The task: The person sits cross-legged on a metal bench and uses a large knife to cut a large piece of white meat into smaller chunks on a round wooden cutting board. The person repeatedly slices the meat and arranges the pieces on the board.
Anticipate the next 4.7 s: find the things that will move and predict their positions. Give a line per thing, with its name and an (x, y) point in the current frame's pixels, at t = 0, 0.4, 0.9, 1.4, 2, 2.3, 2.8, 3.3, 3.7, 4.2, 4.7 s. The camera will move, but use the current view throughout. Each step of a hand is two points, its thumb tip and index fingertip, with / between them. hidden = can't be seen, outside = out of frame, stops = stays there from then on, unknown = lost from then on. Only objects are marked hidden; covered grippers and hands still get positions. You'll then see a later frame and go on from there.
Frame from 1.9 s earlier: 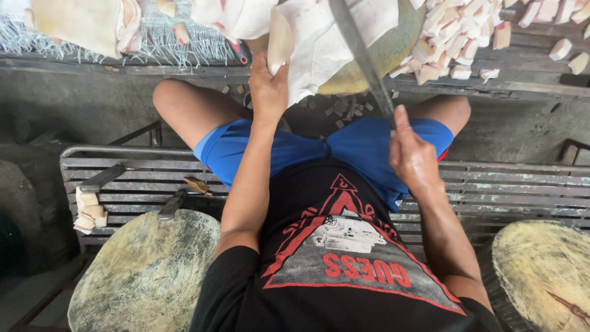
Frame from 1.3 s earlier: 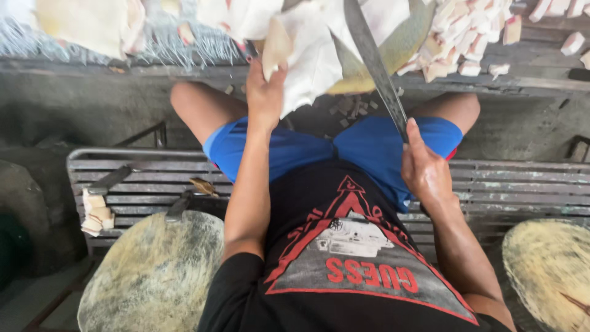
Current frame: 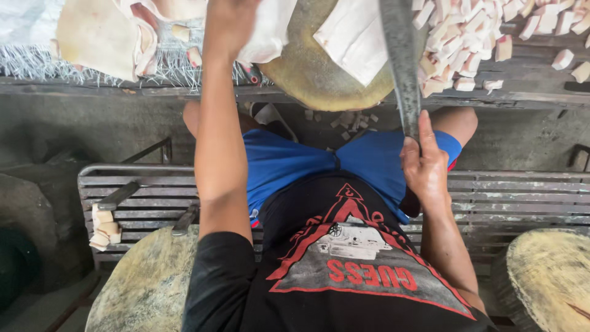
large knife: (406, 78) (439, 74) (446, 80) (459, 79) (408, 58) (405, 62) (397, 66) (414, 56) (394, 58) (466, 72) (462, 77)
large white meat sheet: (267, 30) outside stops
squarish white meat slab: (355, 39) (355, 39) (386, 32) (387, 34) (362, 43) (361, 49) (356, 47) (360, 65) (354, 64) (343, 55) (343, 55)
thin meat trimming: hidden hidden hidden hidden hidden hidden hidden (419, 48) (419, 48) (416, 66) hidden
right hand: (410, 141)/(427, 112) (429, 138)/(451, 110) (432, 142)/(457, 115) (440, 140)/(469, 113) (420, 140)/(431, 112) (425, 143)/(436, 114) (424, 152)/(429, 125) (427, 132)/(442, 105) (405, 137)/(414, 108) (447, 124)/(479, 93) (441, 133)/(469, 106)

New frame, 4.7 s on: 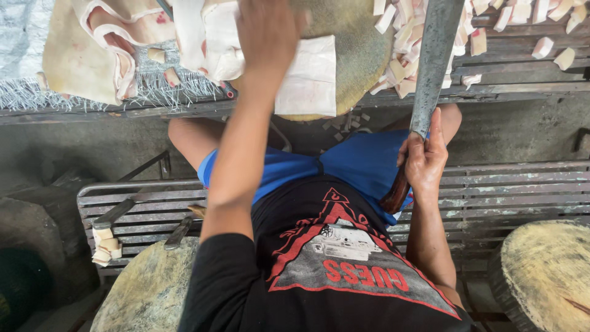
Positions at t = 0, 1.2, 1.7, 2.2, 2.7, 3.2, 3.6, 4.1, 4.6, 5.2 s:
large knife: (431, 78) (352, 68) (380, 66) (377, 61) (369, 70) (349, 78) (377, 67) (421, 75) (411, 74) (405, 79)
squarish white meat slab: (308, 76) (326, 72) (336, 65) (333, 69) (332, 67) (329, 87) hidden hidden hidden hidden
white meat strip: hidden hidden hidden hidden hidden hidden (326, 62) (312, 69) (312, 69) (308, 84)
white meat strip: hidden hidden hidden hidden hidden (346, 54) (346, 54) (345, 58) (270, 47) (289, 44)
white meat strip: hidden hidden hidden (359, 50) (359, 50) (359, 50) (365, 52) (371, 54) (339, 43) (281, 24)
left hand: (309, 38)/(278, 15) (307, 64)/(299, 41) (310, 65)/(305, 44) (316, 60)/(308, 44) (314, 60)/(302, 44) (328, 66)/(324, 54) (313, 52)/(303, 34) (332, 52)/(364, 26) (301, 17)/(304, 7) (305, 85)/(308, 73)
right hand: (416, 135)/(441, 107) (378, 142)/(384, 110) (399, 148)/(412, 121) (388, 137)/(399, 109) (390, 150)/(403, 125) (372, 142)/(375, 111) (388, 120)/(398, 88) (415, 136)/(435, 104) (407, 137)/(427, 106) (402, 143)/(422, 114)

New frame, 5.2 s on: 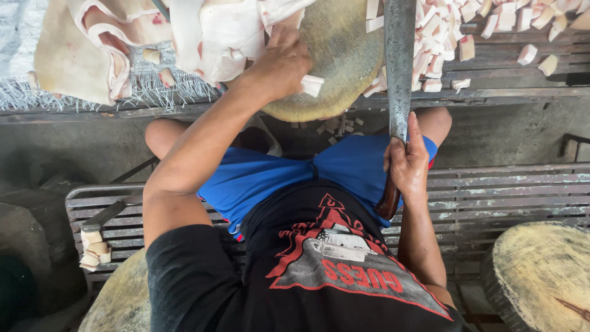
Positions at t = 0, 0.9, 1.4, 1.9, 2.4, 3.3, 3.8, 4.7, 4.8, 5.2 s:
large knife: (399, 78) (427, 79) (423, 79) (416, 81) (409, 81) (366, 84) (463, 21) (412, 70) (398, 66) (369, 69)
white meat strip: (304, 81) (341, 77) (334, 83) (334, 82) (334, 82) (330, 85) hidden hidden hidden hidden
white meat strip: (288, 22) (288, 22) (288, 22) (288, 22) (288, 22) (291, 32) (297, 23) (349, 65) (350, 63) (345, 65)
left hand: (302, 82)/(305, 71) (325, 101)/(323, 81) (311, 111)/(317, 92) (310, 107)/(322, 91) (314, 101)/(324, 88) (289, 65)/(292, 55) (307, 56)/(281, 21) (326, 86)/(340, 68) (323, 87)/(337, 70) (307, 99)/(318, 83)
right hand: (396, 141)/(416, 112) (415, 140)/(437, 119) (412, 144)/(431, 119) (404, 142)/(420, 120) (397, 145)/(405, 119) (392, 157)/(397, 130) (465, 74)/(481, 41) (408, 127)/(427, 94) (404, 130)/(419, 99) (393, 142)/(403, 111)

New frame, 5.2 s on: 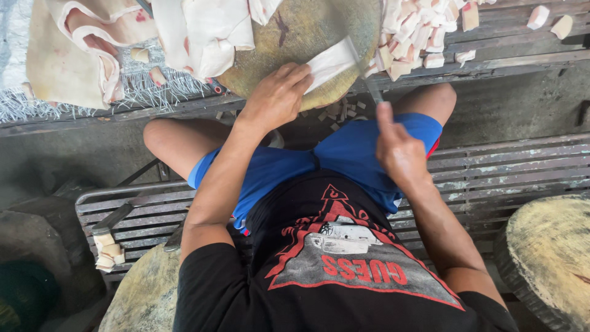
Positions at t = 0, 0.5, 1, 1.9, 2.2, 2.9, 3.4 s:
large knife: (360, 60) (347, 55) (339, 61) (325, 72) (351, 69) (402, 43) (439, 67)
white meat strip: (327, 64) (330, 60) (322, 70) (316, 78) hidden hidden hidden
white meat strip: (265, 9) (265, 9) (265, 9) (265, 9) (265, 9) (313, 6) (335, 64)
left hand: (298, 96)/(308, 78) (300, 94)/(310, 79) (302, 92)/(311, 76) (300, 86)/(308, 75) (268, 41)/(272, 23) (306, 39)/(297, 16) (316, 92)/(320, 60)
right hand: (391, 133)/(399, 101) (387, 136)/(388, 103) (382, 139)/(381, 108) (377, 148)/(376, 117) (389, 151)/(391, 121) (414, 106)/(423, 75) (423, 127)/(445, 104)

